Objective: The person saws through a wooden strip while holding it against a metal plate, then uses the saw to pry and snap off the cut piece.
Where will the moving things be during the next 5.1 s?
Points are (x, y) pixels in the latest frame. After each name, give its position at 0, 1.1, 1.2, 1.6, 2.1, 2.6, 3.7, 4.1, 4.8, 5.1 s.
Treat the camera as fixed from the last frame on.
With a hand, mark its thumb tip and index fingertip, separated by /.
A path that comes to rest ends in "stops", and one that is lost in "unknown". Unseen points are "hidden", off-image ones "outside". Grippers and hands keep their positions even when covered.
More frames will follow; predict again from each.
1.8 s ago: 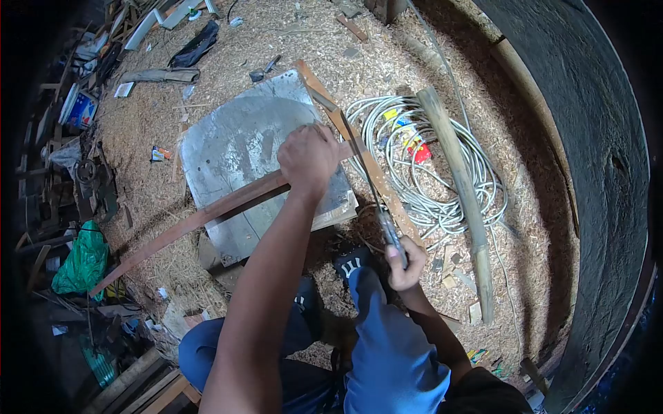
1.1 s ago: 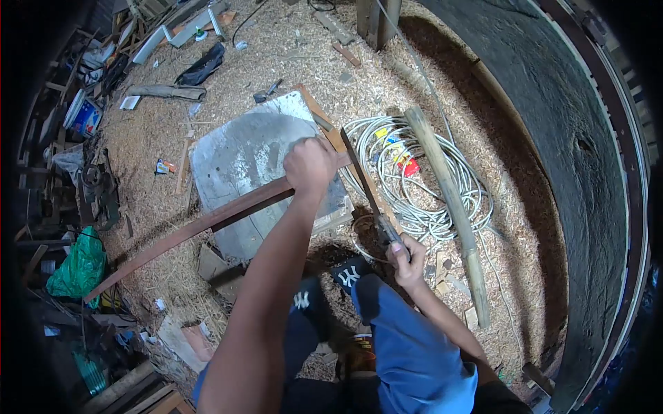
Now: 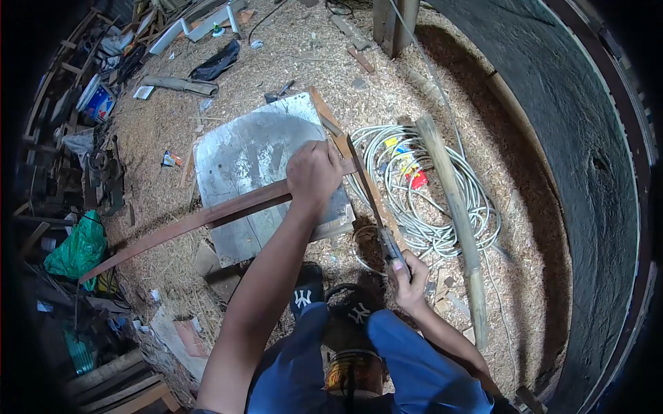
hand saw with dark handle: (378, 221) (384, 232) (374, 206) (376, 224) (373, 204) (374, 206) (377, 223) (382, 234) (374, 210) (372, 205)
right hand: (393, 259)/(398, 274) (401, 270)/(404, 283) (392, 240)/(397, 258) (394, 262)/(399, 277) (392, 243)/(393, 260) (391, 241)/(390, 258) (393, 261)/(395, 277) (395, 274)/(401, 286) (387, 259)/(390, 263) (385, 250)/(390, 254)

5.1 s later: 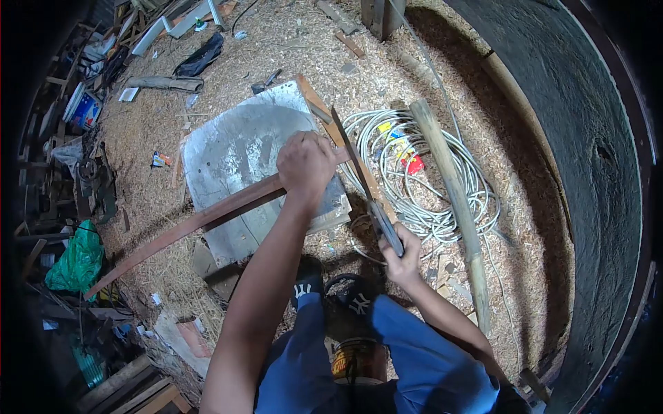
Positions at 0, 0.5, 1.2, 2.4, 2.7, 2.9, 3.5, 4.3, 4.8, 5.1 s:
hand saw with dark handle: (369, 195) (369, 197) (372, 212) (381, 226) (370, 200) (379, 222) (368, 195) (370, 197) (365, 191) (375, 216)
right hand: (384, 241)/(389, 245) (381, 243)/(387, 248) (386, 258)/(390, 260) (393, 270)/(391, 269) (384, 249)/(386, 251) (394, 269)/(394, 270) (384, 241)/(383, 243) (383, 241)/(386, 247) (378, 235)/(383, 239) (390, 261)/(394, 266)

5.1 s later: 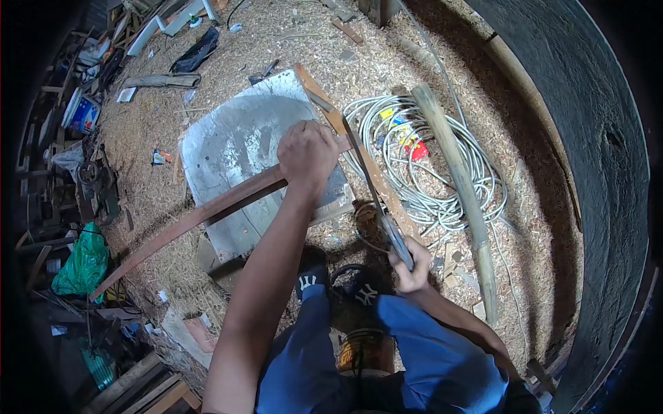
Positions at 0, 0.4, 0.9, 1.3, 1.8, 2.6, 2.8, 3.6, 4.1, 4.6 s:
hand saw with dark handle: (379, 205) (385, 211) (378, 203) (384, 213) (377, 204) (386, 216) (370, 178) (377, 200) (392, 196) (385, 203)
long reddish wooden strip: (229, 198) (229, 196) (229, 197) (231, 195) (232, 195) (230, 194) (229, 195) (230, 195) (240, 190) (239, 192)
right hand: (395, 251)/(400, 256) (398, 258)/(400, 259) (393, 249)/(397, 253) (396, 257)/(401, 261) (393, 249)/(396, 252) (397, 258)/(401, 261) (384, 226)/(393, 233) (389, 245)/(395, 250) (407, 243)/(408, 248) (402, 251)/(405, 255)

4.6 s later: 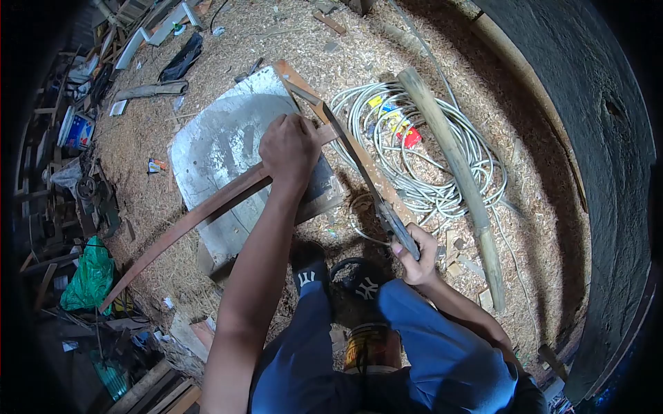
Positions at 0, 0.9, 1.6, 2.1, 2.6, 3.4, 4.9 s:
hand saw with dark handle: (375, 194) (370, 200) (372, 200) (369, 201) (364, 193) (373, 199) (364, 176)
long reddish wooden strip: (226, 194) (222, 198) (221, 199) (217, 203) stops
left hand: (303, 117)/(299, 123) (301, 116)/(297, 120) (314, 145)/(306, 127) (321, 143)/(313, 127) stops
right hand: (396, 242)/(400, 246) (386, 251)/(394, 256) (390, 248)/(397, 254) (385, 248)/(394, 254) (378, 239)/(387, 245) (392, 243)/(398, 249) (398, 212)/(393, 215)

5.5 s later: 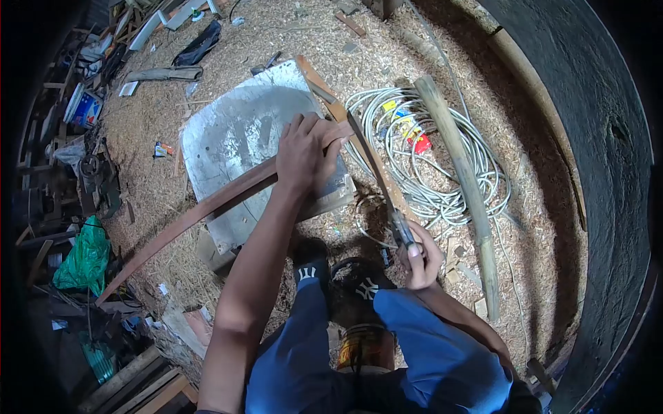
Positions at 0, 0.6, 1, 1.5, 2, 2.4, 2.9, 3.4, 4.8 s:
hand saw with dark handle: (390, 203) (374, 170) (372, 170) (375, 164) (379, 147) (432, 117) (456, 158) (459, 172) (454, 171)
long reddish wooden strip: (228, 191) (229, 191) (229, 191) (230, 191) (234, 185) (233, 178) (245, 172) (262, 206) (245, 189)
left hand: (338, 142)/(332, 125) (339, 138)/(332, 123) (338, 139)/(331, 124) (339, 137)/(331, 124) (333, 139)/(332, 122) (332, 126)/(327, 119) (327, 134)/(320, 116) (366, 179)/(358, 152) (344, 145)/(343, 127)
right hand: (412, 244)/(408, 220) (399, 207)/(395, 179) (396, 204)/(390, 179) (403, 192)/(396, 170) (424, 172)/(407, 153) (480, 165)/(464, 133) (491, 198)/(479, 174) (490, 208)/(479, 187) (486, 211)/(476, 189)

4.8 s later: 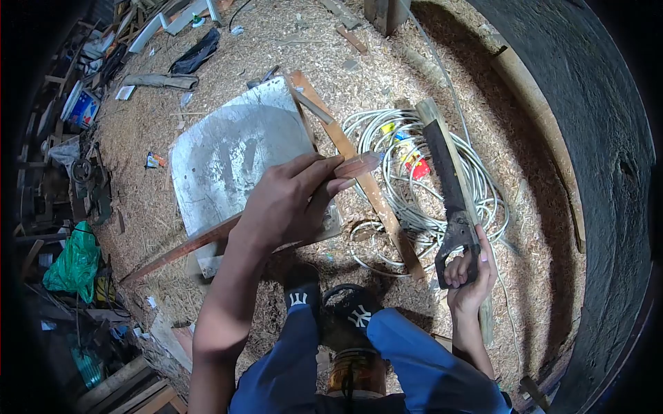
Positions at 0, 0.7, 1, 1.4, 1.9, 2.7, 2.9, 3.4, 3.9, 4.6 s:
hand saw with dark handle: (454, 205) (447, 204) (440, 203) (410, 207) (401, 227) (395, 219) (402, 242) (397, 239) (394, 218) (402, 241)
long reddish wooden strip: (230, 226) (243, 213) (240, 216) (234, 224) (232, 227) (229, 230) (228, 230) (229, 227) (228, 226) (233, 226)
left hand: (338, 181)/(338, 160) (347, 160)/(331, 142) (338, 165)/(335, 145) (344, 176)/(345, 161) (355, 177)/(345, 163) (360, 177)/(354, 162) (361, 177)/(354, 161) (361, 178)/(354, 163) (362, 181)/(356, 166) (360, 177)/(353, 161)
right hand: (486, 248)/(475, 223) (481, 246)/(471, 222) (475, 246)/(464, 220) (449, 266)/(440, 232) (432, 280)/(427, 248) (419, 268)/(415, 237) (425, 286)/(421, 257) (421, 280)/(416, 253) (427, 263)/(420, 223) (435, 286)/(422, 249)

